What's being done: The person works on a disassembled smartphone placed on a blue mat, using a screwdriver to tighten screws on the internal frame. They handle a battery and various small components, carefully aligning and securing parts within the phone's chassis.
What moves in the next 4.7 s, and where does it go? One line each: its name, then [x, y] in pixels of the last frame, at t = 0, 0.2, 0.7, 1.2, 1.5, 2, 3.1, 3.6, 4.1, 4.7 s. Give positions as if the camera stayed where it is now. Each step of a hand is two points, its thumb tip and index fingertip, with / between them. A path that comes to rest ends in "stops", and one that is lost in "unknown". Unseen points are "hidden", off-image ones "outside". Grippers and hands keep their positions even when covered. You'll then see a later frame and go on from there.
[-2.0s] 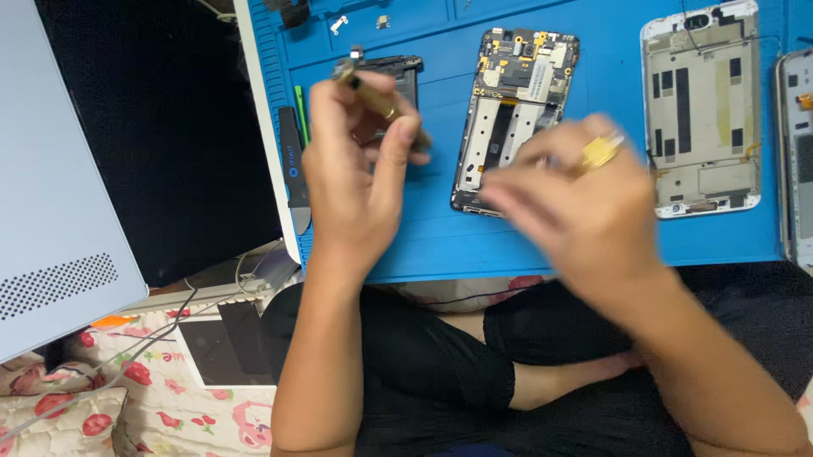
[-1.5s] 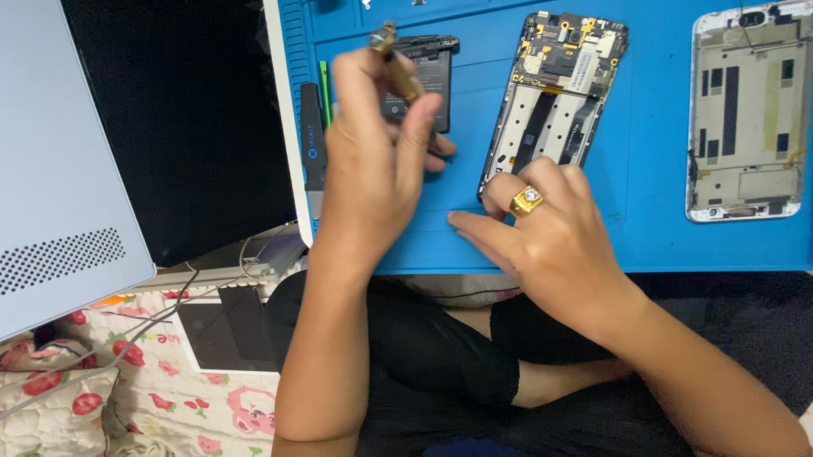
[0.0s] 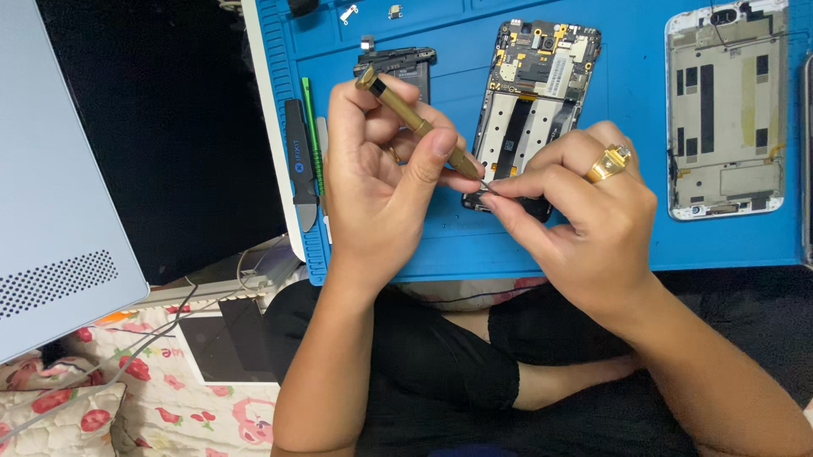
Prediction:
gold precision screwdriver: [422, 128] [423, 128] [429, 138] [504, 194] [519, 206] [548, 227] hidden hidden hidden [412, 138]
left hand: [446, 132]/[407, 104] [447, 135]/[408, 107] [458, 145]/[410, 120] [524, 210]/[491, 175] [538, 222]/[518, 188] [565, 231]/[571, 229] [577, 219]/[607, 217] [576, 234]/[603, 229] [570, 227]/[597, 216] [434, 162]/[406, 91]
right hand: [481, 183]/[502, 191] [483, 183]/[503, 191] [482, 181]/[510, 192] [540, 195]/[536, 155] [545, 187]/[538, 156] [547, 183]/[538, 156] [551, 184]/[542, 160] [538, 188]/[546, 167] [562, 185]/[548, 162] [554, 177]/[542, 155]

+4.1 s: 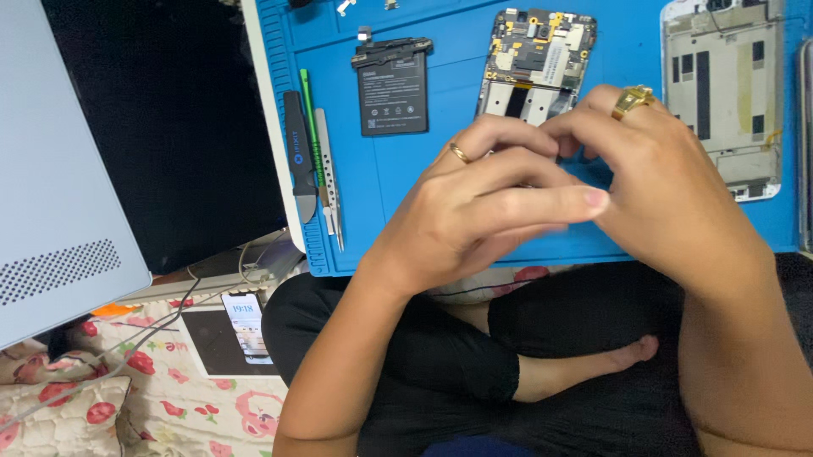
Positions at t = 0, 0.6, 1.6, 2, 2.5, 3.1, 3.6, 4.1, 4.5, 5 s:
gold precision screwdriver: hidden [410, 123] [430, 124] [432, 133] [434, 137] [492, 176] [510, 188] [531, 202] hidden hidden
left hand: [568, 210]/[593, 196] [433, 149]/[404, 75] [462, 154]/[415, 73] [465, 149]/[389, 74] [470, 156]/[397, 82] [514, 198]/[493, 153] [531, 194]/[517, 166] [555, 218]/[576, 211] [540, 204]/[543, 196] [551, 227]/[564, 208]
right hand: [561, 172]/[547, 149] [553, 165]/[541, 142] [513, 161]/[510, 164] [474, 197]/[491, 175] [479, 187]/[496, 186] [549, 179]/[542, 147] [536, 180]/[540, 156] [539, 170]/[550, 158] [544, 180]/[537, 155] [539, 168]/[557, 154]

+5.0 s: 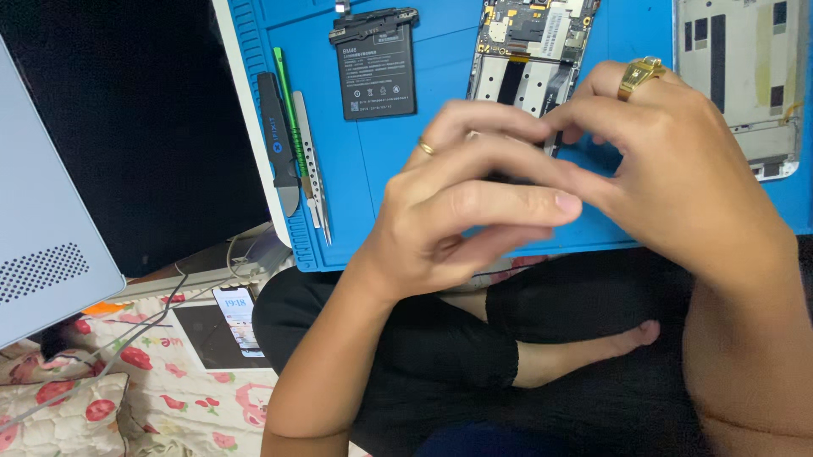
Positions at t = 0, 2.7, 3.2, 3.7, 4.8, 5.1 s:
gold precision screwdriver: hidden hidden hidden hidden [397, 143] [416, 167]
left hand: [551, 223]/[567, 202] [456, 187]/[442, 165] [444, 164]/[417, 112] [431, 160]/[413, 142] [428, 152]/[336, 96] [459, 178]/[365, 125]

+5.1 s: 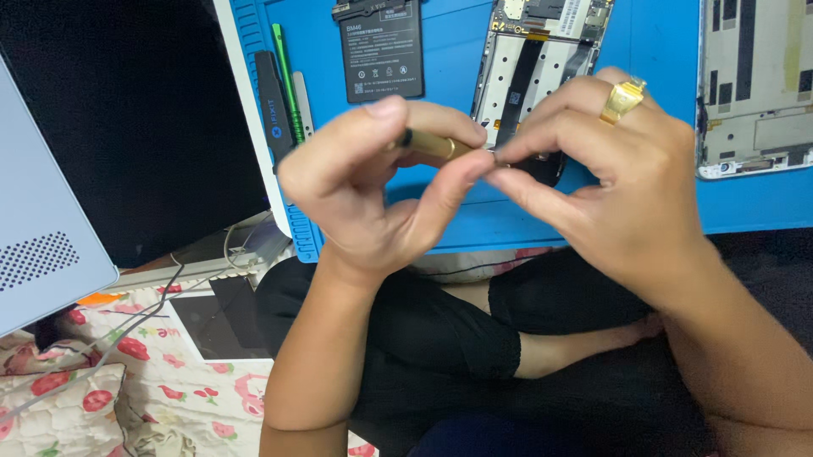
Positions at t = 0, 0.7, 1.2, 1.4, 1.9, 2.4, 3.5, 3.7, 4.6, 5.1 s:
gold precision screwdriver: [442, 147] [448, 150] [451, 152] [452, 153] [426, 138] hidden [259, 96] [248, 87] [316, 48] hidden
left hand: [484, 161]/[393, 99] [494, 170]/[481, 141] [477, 164]/[455, 131] [471, 161]/[441, 126] [452, 141]/[407, 96] [481, 155]/[475, 118] [315, 103]/[208, 78] [303, 86]/[186, 59] [295, 26]/[132, 8] [439, 204]/[464, 170]
right hand: [479, 155]/[511, 157] [526, 169]/[527, 132] [542, 141]/[531, 128] [553, 133]/[534, 129] [559, 130]/[533, 121] [529, 145]/[529, 125] [533, 188]/[541, 150] [515, 183]/[530, 145] [472, 173]/[581, 48] [496, 182]/[532, 106]

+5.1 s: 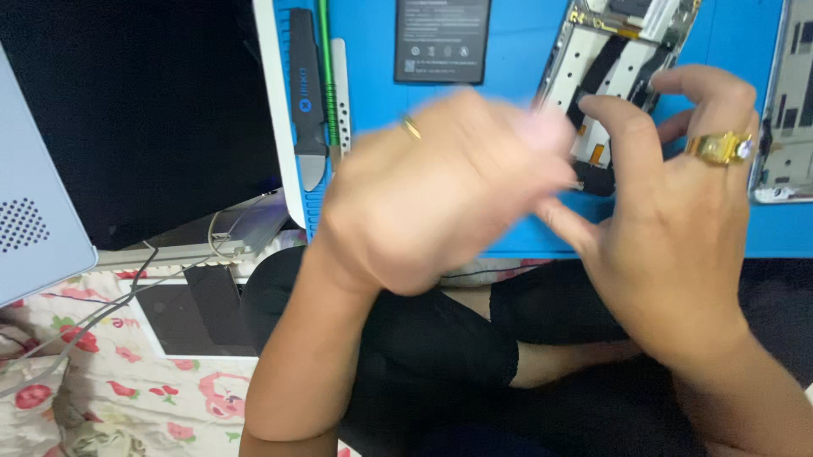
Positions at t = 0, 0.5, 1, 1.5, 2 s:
gold precision screwdriver: hidden hidden hidden [469, 144] [390, 40]
left hand: [527, 202]/[556, 165] [552, 174]/[557, 162] [558, 175]/[566, 164] [498, 165]/[498, 126] [393, 6]/outside
right hand: [540, 184]/[599, 105] [543, 188]/[599, 111] [536, 185]/[599, 111] [517, 192]/[605, 110] [550, 165]/[630, 63]

